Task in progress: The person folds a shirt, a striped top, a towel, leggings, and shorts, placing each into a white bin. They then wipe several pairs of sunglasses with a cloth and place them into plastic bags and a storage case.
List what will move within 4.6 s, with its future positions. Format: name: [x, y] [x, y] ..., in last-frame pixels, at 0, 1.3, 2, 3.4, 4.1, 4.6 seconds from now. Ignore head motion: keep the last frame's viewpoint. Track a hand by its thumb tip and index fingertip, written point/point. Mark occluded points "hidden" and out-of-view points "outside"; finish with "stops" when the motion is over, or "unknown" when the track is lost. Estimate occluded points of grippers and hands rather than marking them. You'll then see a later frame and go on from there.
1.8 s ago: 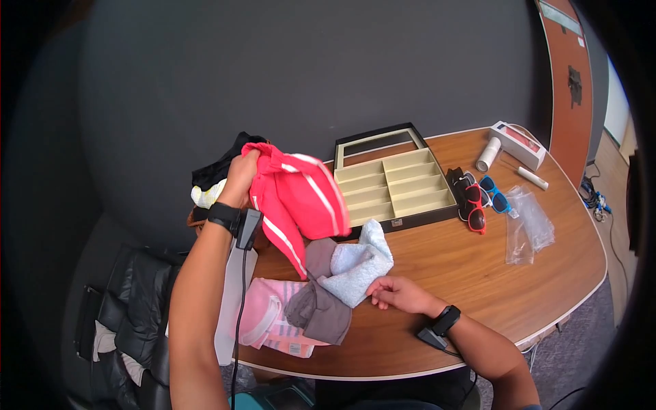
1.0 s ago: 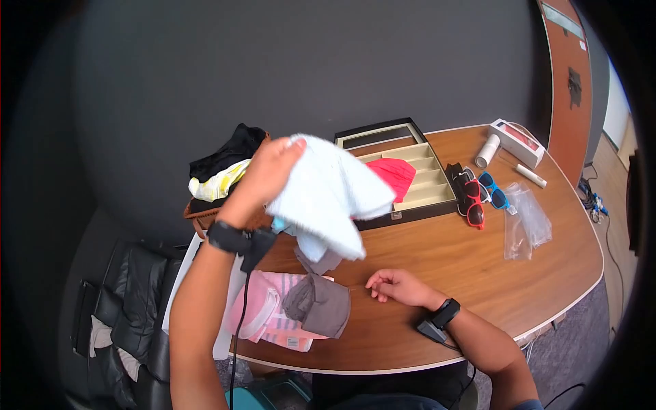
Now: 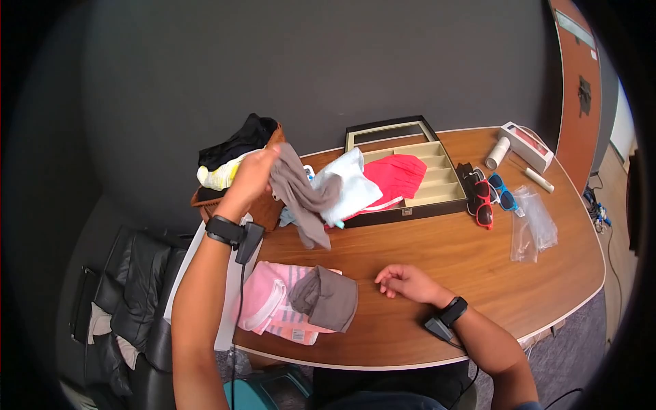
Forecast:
gray leggings: [302, 195] [318, 200] stops
gray leggings: [325, 297] [337, 230] [332, 191] [353, 202] [382, 224] [382, 224]
pink striped towel and pink cloth: [277, 301] [277, 301] [277, 301] [277, 301] [298, 300] [336, 234]
left hand: [281, 150]/[281, 173] [321, 210]/[307, 225] [329, 142]/[326, 169] [344, 133]/[354, 147] [321, 306]/[326, 279] [274, 165]/[278, 174]

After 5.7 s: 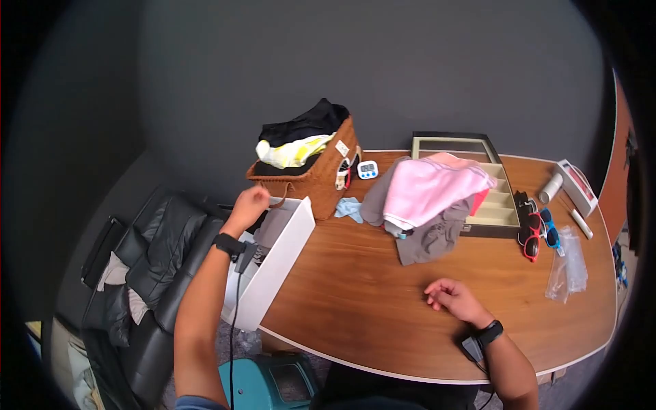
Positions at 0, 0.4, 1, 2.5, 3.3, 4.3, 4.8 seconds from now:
black and white striped top: [259, 253] [254, 234] [244, 191] [364, 186] [453, 192] stops
gray leggings: [275, 225] [281, 225] [250, 148] [408, 265] [407, 261] [376, 208] [376, 208]
gray leggings: hidden hidden [215, 121] [395, 300] [395, 300] [395, 300] [398, 242]
left hand: [273, 201]/[271, 199] [278, 260]/[273, 231] [215, 162]/[215, 146] [316, 98]/[320, 101] [403, 279]/[403, 265] [400, 275]/[394, 266] [401, 214]/[380, 233]

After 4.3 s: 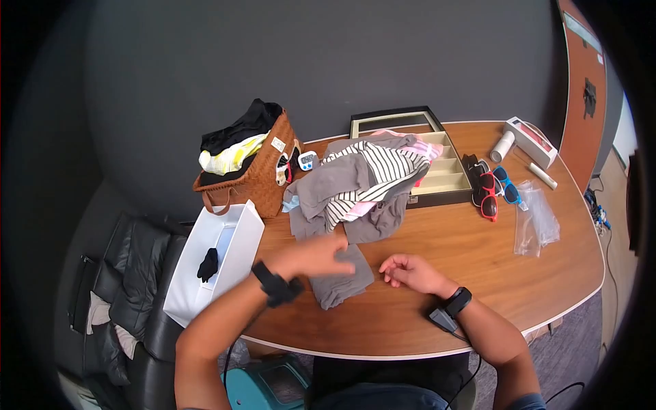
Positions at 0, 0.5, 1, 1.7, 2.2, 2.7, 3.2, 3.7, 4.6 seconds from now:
gray leggings: [342, 279] [328, 226] [328, 189] [347, 140] [389, 187] [390, 167] [397, 184] stops
left hand: [347, 258]/[340, 251] [327, 198]/[313, 220] [319, 125]/[299, 155] [337, 75]/[345, 89] [381, 242]/[383, 226] [388, 141]/[375, 149] [335, 114]/[341, 118] [223, 269]/[218, 253] [193, 242]/[191, 237]

